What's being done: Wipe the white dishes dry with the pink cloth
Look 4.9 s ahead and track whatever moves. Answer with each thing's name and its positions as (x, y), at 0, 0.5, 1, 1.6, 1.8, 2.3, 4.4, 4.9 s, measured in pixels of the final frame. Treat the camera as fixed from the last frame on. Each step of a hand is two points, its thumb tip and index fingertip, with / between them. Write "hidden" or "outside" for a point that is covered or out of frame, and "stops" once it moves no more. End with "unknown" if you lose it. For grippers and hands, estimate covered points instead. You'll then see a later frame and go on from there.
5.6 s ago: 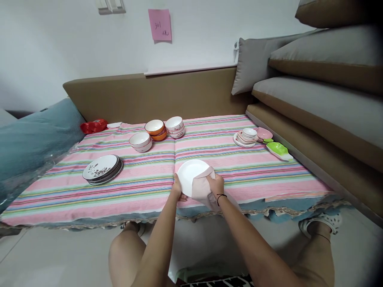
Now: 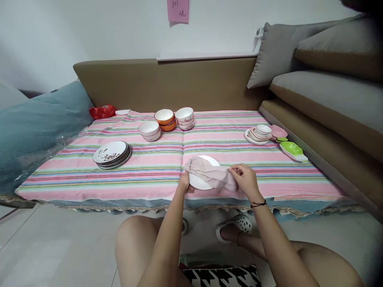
pink cloth: (212, 175) (223, 165) (219, 166) (251, 197) (247, 203) (214, 174) hidden (215, 167)
left hand: (187, 167)/(196, 178) (186, 166)/(196, 179) (189, 175)/(185, 175) (214, 175)/(212, 180) (198, 168)/(194, 169) (188, 159)/(187, 162) (182, 175)/(182, 154) (184, 167)/(180, 162)
right hand: (230, 168)/(230, 170) (229, 178)/(223, 174) (233, 165)/(229, 167) (259, 160)/(255, 163) (269, 195)/(257, 179) (249, 150)/(245, 149) unknown

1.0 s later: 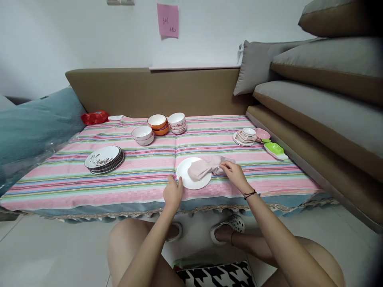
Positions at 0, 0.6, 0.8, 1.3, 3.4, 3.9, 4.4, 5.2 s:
pink cloth: (209, 167) (235, 192) (230, 197) (204, 174) hidden (205, 168) (209, 171) (207, 173)
left hand: (181, 176)/(178, 177) (203, 175)/(201, 179) (187, 168)/(184, 169) (179, 161)/(178, 164) (171, 172)/(172, 154) (178, 170)/(173, 165) (177, 163)/(177, 169) (181, 161)/(181, 166)
right hand: (221, 165)/(219, 168) (239, 157)/(237, 161) (246, 187)/(238, 174) (234, 151)/(230, 150) unknown

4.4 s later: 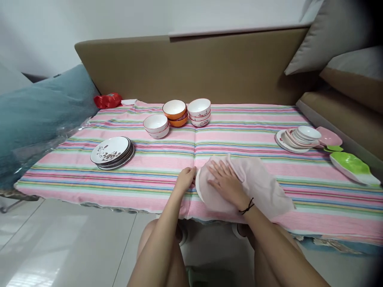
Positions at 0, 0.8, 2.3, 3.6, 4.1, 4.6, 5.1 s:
pink cloth: (242, 186) (240, 189) (242, 189) (238, 191) (242, 193) (238, 191) (241, 199)
right hand: (209, 183)/(207, 168) (204, 191)/(203, 173) (214, 183)/(215, 169) (205, 187)/(202, 173) (212, 192)/(213, 177) (205, 182)/(204, 167) (211, 197)/(213, 180)

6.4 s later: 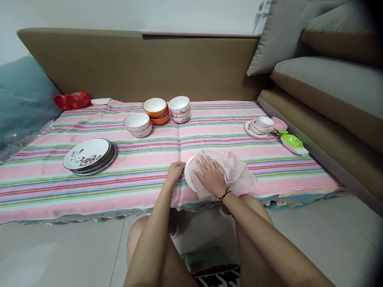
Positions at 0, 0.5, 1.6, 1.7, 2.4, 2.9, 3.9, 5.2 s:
plain white plate: (205, 175) (205, 175) (205, 175) (205, 175) (205, 175) (205, 173) (200, 153) (204, 154)
pink cloth: (221, 175) (219, 177) (226, 177) (224, 179) (224, 174) (225, 170) (220, 167) (221, 167)
left hand: (188, 164)/(188, 168) (188, 164)/(187, 169) (189, 161)/(188, 167) (186, 159)/(189, 166) (190, 163)/(189, 168) (191, 161)/(193, 163) (191, 150)/(195, 152) (194, 150)/(195, 149)
right hand: (197, 173)/(196, 161) (192, 178)/(192, 164) (203, 181)/(203, 167) (202, 187)/(200, 173) (201, 165)/(204, 154) (211, 154)/(214, 160) (208, 143)/(212, 153) (197, 150)/(200, 150)

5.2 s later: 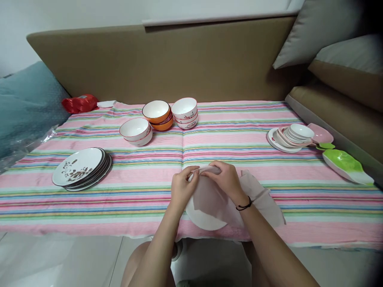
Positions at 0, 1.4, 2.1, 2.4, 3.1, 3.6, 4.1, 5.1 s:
plain white plate: (208, 199) (199, 175) (198, 210) (198, 206) (196, 172) (199, 175) (198, 175) (204, 197)
pink cloth: (235, 199) (234, 190) (232, 201) (231, 199) (228, 185) (230, 187) (231, 190) (228, 191)
left hand: (199, 171)/(201, 168) (179, 164)/(181, 169) (197, 177)/(187, 189) (198, 180)/(188, 189) (172, 161)/(173, 175) (180, 161)/(178, 174) (176, 161)/(176, 175) (192, 169)/(186, 183)
right hand: (202, 171)/(207, 169) (221, 163)/(228, 175) (197, 178)/(207, 184) (200, 175)/(211, 183) (218, 160)/(226, 172) (217, 161)/(221, 155) (222, 160)/(226, 174) (213, 169)/(226, 175)

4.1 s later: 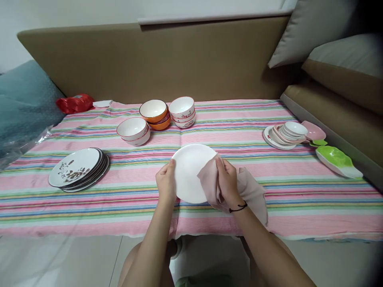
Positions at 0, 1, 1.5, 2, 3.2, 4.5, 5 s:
plain white plate: (196, 173) (202, 195) (200, 186) (189, 166) (183, 162) (187, 164) (192, 157)
left hand: (174, 160)/(174, 174) (190, 168)/(184, 181) (183, 167)/(179, 182) (166, 162)/(171, 167) (160, 159)/(166, 172) (164, 158)/(166, 173) (169, 158)/(171, 172)
right hand: (219, 158)/(223, 171) (211, 167)/(223, 172) (213, 161)/(224, 170) (212, 161)/(213, 171) (204, 164)/(205, 172) (209, 160)/(217, 171) (210, 163)/(220, 177)

